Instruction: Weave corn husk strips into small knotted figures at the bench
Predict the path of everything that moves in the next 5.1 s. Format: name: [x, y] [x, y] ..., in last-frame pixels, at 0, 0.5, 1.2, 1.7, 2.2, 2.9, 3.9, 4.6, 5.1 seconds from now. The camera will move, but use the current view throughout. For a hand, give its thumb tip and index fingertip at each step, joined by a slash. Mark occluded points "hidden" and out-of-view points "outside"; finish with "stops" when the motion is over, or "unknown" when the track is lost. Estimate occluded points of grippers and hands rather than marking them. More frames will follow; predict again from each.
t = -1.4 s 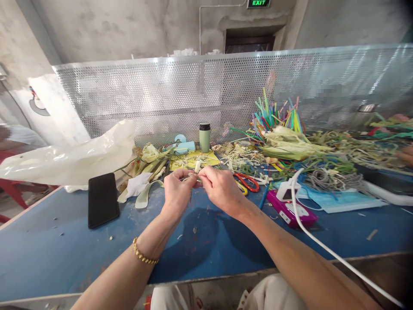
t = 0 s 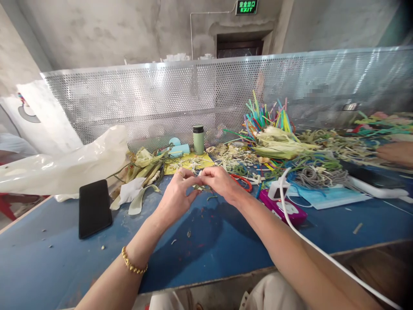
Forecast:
small knotted corn husk figure: [199, 183] [195, 188] [196, 205] [197, 207] [197, 207] [197, 206] [197, 205] stops
left hand: [198, 190]/[203, 185] [196, 183]/[196, 184] [195, 199]/[196, 199] [196, 203]/[196, 200] [199, 199]/[196, 197] [197, 201]/[198, 201] [197, 201]/[196, 198] [191, 198]/[197, 198] [194, 195]/[195, 196]
right hand: [199, 178]/[200, 185] [194, 182]/[200, 187] [197, 200]/[199, 199] [203, 198]/[200, 201] [213, 194]/[214, 198] [200, 188]/[199, 191] [202, 195]/[203, 201] [202, 199]/[200, 203] [202, 198]/[197, 201]

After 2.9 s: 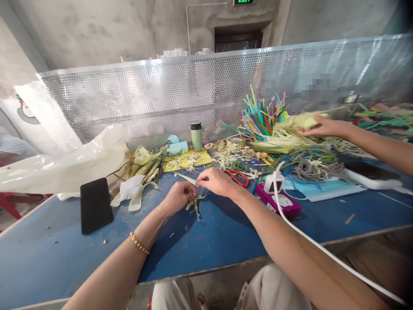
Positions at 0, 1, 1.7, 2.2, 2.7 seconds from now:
right hand: [198, 184]/[197, 187] [200, 190]/[201, 196] [200, 194]/[198, 198] [200, 193]/[196, 196] [200, 193]/[197, 193]

